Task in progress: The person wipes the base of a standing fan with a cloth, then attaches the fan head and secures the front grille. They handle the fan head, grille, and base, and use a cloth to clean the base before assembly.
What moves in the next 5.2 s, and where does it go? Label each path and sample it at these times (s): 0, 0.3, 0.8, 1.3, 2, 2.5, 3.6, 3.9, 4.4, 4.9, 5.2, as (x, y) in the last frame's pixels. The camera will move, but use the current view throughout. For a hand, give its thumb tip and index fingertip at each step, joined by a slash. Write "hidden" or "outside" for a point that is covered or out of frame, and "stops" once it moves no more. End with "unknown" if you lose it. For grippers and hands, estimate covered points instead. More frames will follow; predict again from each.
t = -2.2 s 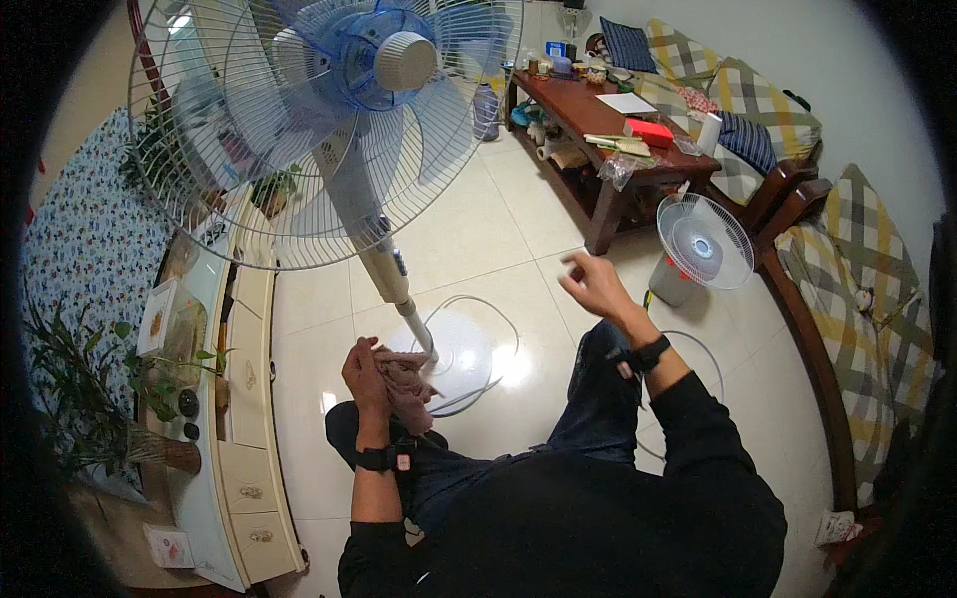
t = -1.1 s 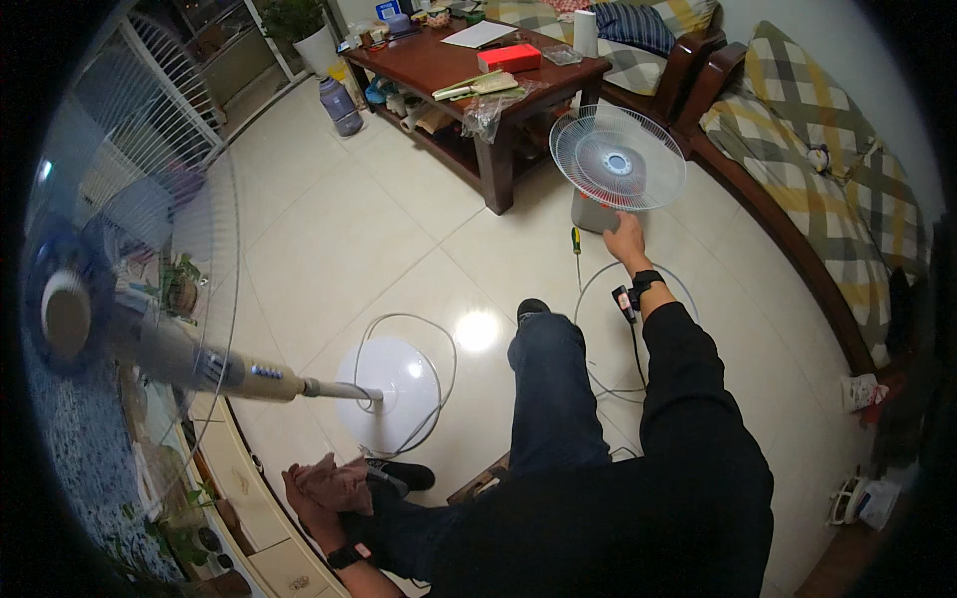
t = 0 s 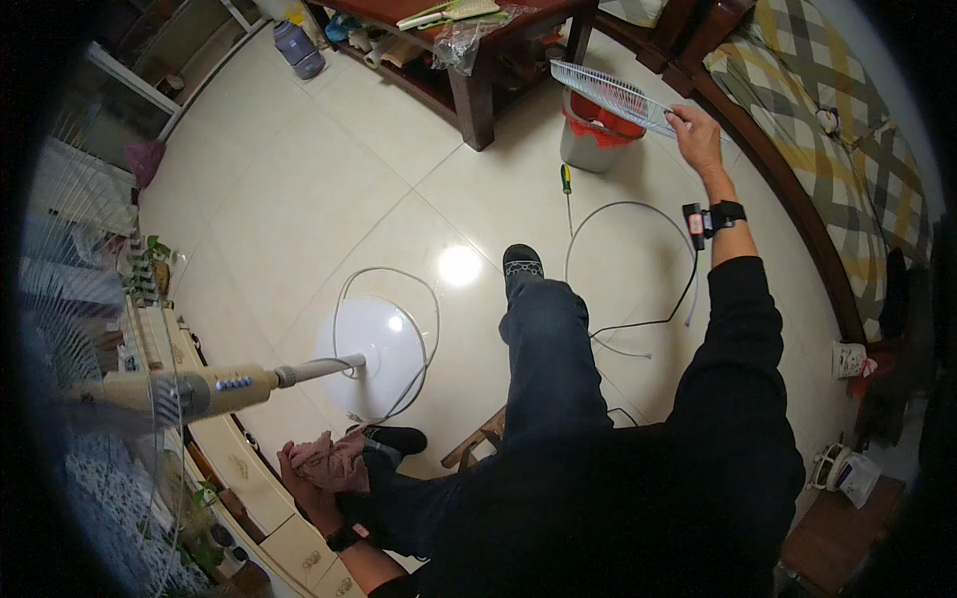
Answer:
round wire front fan grille: (616, 99) (620, 138) (644, 141) (619, 107) stops
left hand: (276, 454)/(291, 442) (280, 460)/(293, 447) (283, 464)/(294, 454) (285, 461)/(297, 451) (284, 462)/(298, 451) (281, 462)/(293, 451) (297, 464)/(310, 454) (296, 468)/(307, 455) (290, 471)/(302, 460) (300, 462)/(313, 452) (297, 462)/(309, 453)
right hand: (668, 115)/(671, 108) (686, 124)/(681, 120) (707, 101)/(704, 100) (620, 134)/(622, 127) (626, 185)/(628, 170) (598, 369)/(601, 361) (591, 341)/(584, 346) (596, 296)/(594, 293) (609, 203)/(611, 187) (617, 169)/(617, 155) (622, 157)/(623, 152)

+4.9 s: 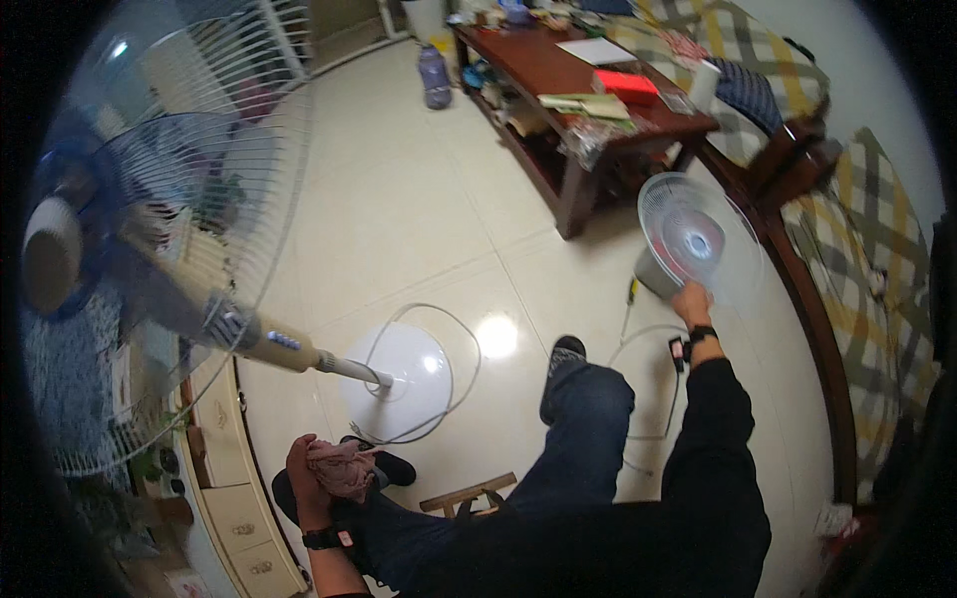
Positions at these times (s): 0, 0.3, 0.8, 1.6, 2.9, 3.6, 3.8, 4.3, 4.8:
pink cloth: (342, 468) (339, 468) (342, 468) (345, 465) (399, 501) (370, 496) (379, 494) (388, 482) (392, 485)
round wire front fan grille: (698, 242) (700, 244) (697, 246) (701, 288) (429, 526) (401, 483) (407, 460) (374, 450) (375, 457)
left hand: (299, 441)/(314, 439) (296, 439)/(311, 438) (299, 441)/(315, 438) (307, 434)/(320, 430) (394, 475)/(357, 426) (377, 469)/(361, 452) (390, 460)/(368, 452) (393, 444)/(378, 442) (398, 449)/(382, 448)
right hand: (681, 294)/(684, 282) (690, 284)/(691, 280) (686, 295)/(689, 290) (727, 305)/(739, 298) outside/(649, 565) (473, 469)/(472, 447) (494, 420)/(491, 403) (234, 371)/(239, 275) (190, 357)/(212, 255)

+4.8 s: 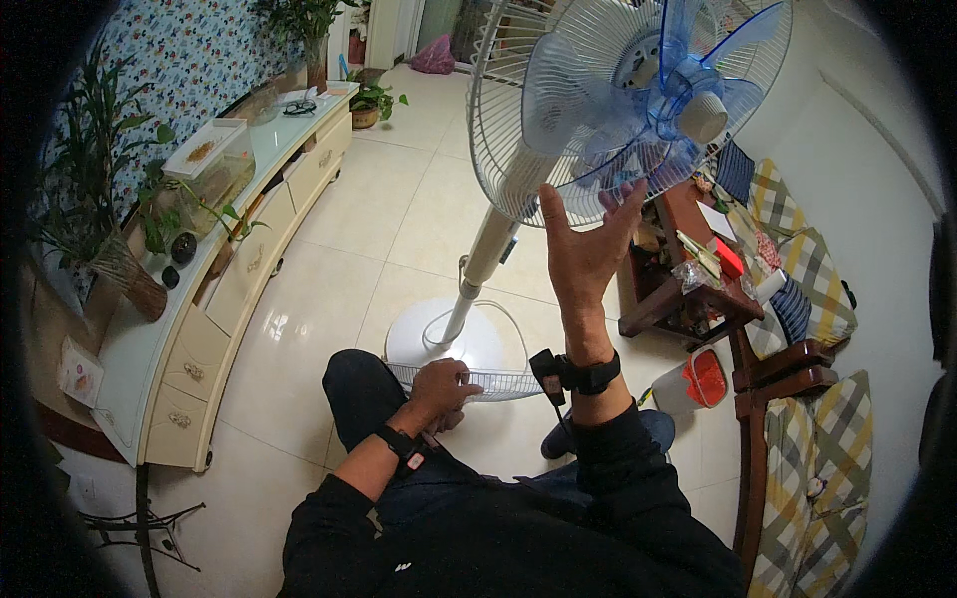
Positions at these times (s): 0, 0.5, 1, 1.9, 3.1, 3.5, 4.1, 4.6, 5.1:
pink cloth: (446, 420) (446, 419) (444, 420) (438, 423) (434, 422) (447, 429) (427, 450) (453, 411) (453, 358)
round wire front fan grille: (478, 383) (477, 378) (476, 380) (478, 381) (494, 389) (549, 390) (570, 388) (640, 362) (702, 348)
left hand: (480, 392)/(459, 384) (479, 390)/(460, 383) (479, 390)/(459, 384) (473, 390)/(453, 384) (471, 394)/(451, 386) (485, 398)/(468, 391) (449, 398)/(435, 386) (483, 367)/(478, 296) (458, 288)/(457, 295)
right hand: (539, 196)/(643, 183) (548, 201)/(645, 185) (548, 204)/(648, 183) (663, 309)/(613, 278) (624, 344)/(609, 347) (614, 397)/(624, 363) (677, 405)/(659, 364) (756, 420)/(750, 389) (754, 391)/(766, 396)

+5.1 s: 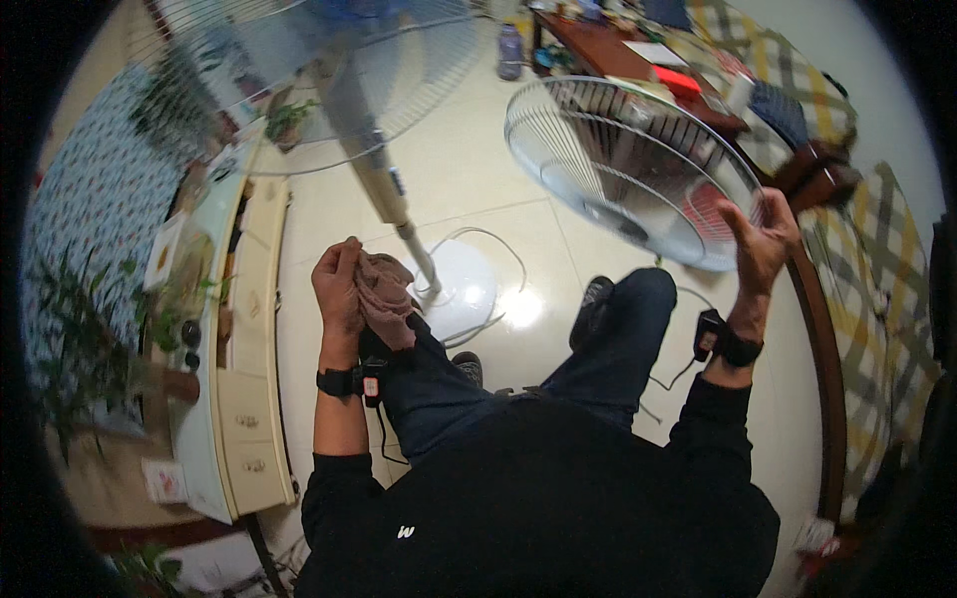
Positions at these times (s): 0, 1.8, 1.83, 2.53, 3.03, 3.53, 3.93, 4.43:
pink cloth: (384, 299) (497, 260) (497, 263) (518, 269) (520, 299) (529, 303) (511, 310) (477, 267)
round wire front fan grille: (636, 176) (715, 197) stops
left hand: (355, 240)/(362, 245) (466, 240)/(474, 231) (471, 241)/(478, 229) (372, 285)/(373, 274) (415, 318)/(420, 314) (317, 265)/(320, 257) (314, 259)/(318, 253) (391, 300)/(392, 299)
right hand: (716, 200)/(742, 202) (497, 277)/(492, 221) (488, 279)/(486, 227) (530, 249)/(520, 239) (528, 272)/(521, 276) (529, 282)/(530, 283) (503, 288)/(512, 287) (481, 260)/(499, 251)

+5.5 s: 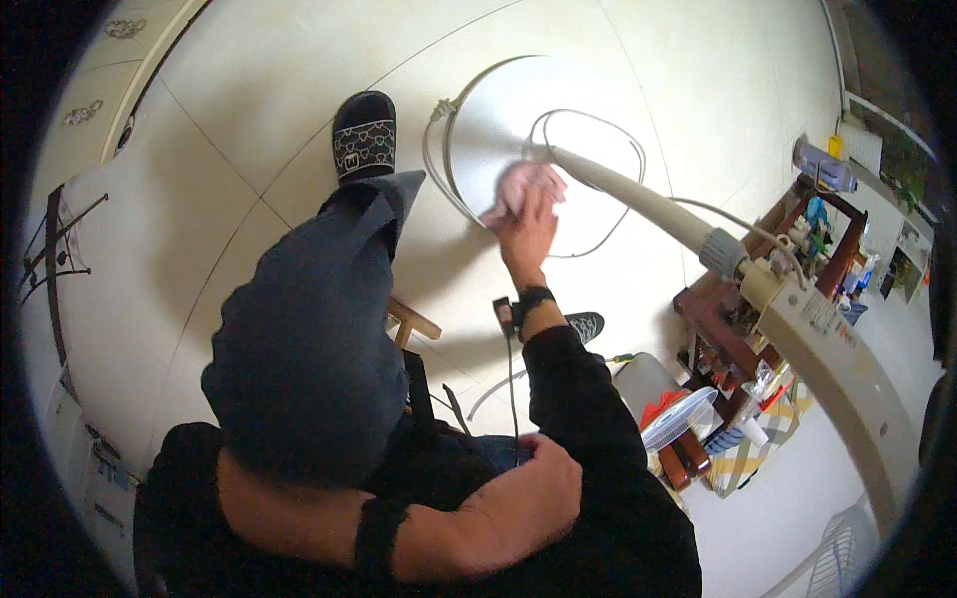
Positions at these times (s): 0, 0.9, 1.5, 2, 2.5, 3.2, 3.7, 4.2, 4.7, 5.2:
pink cloth: (522, 188) (532, 116) (556, 213) (480, 193) (560, 239) (507, 249) (503, 270) (500, 290) (592, 231) (602, 178)
grey power cord: (478, 221) (478, 221) (478, 221) (478, 221) (478, 221) (478, 221) (478, 221) (550, 315) (478, 305) (478, 305)
left hand: (545, 483)/(540, 461) (536, 507)/(539, 481) (645, 171)/(625, 160) (632, 188)/(649, 171) (641, 162)/(634, 149) (645, 175)/(648, 158) (655, 209)/(661, 187) (648, 214)/(658, 188) (619, 214)/(623, 189) (554, 362)/(554, 343)
right hand: (510, 215)/(531, 183) (509, 130)/(547, 102) (550, 218)/(580, 207) (467, 213)/(482, 185) (562, 236)/(566, 232) (482, 256)/(521, 244) (400, 198)/(407, 175) (487, 304)/(484, 280) (605, 241)/(615, 231) (575, 196)/(587, 175)

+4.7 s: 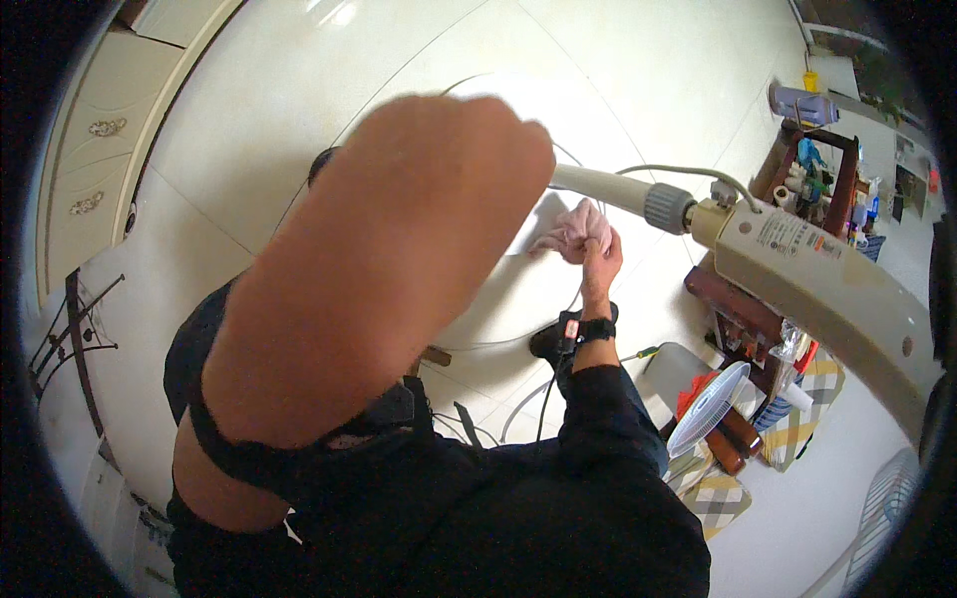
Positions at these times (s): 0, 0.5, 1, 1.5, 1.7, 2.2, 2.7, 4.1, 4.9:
pink cloth: (576, 230) (573, 176) (546, 123) (498, 196) (488, 124) (479, 210) (480, 107) (427, 178) (428, 214)
left hand: (507, 196)/(507, 172) (514, 357)/(511, 339) (515, 333)/(512, 306) (498, 335)/(500, 297) (492, 339)/(492, 305) (488, 339)/(489, 304) (486, 338)/(492, 290) (477, 349)/(497, 303) (474, 330)/(481, 281)
right hand: (590, 237)/(599, 225) (551, 200)/(558, 177) (526, 163)/(533, 134) (472, 206)/(472, 180) (485, 138)/(491, 127) (447, 233)/(453, 200) (463, 122)/(470, 94) (445, 168)/(457, 141) (425, 237)/(409, 216)

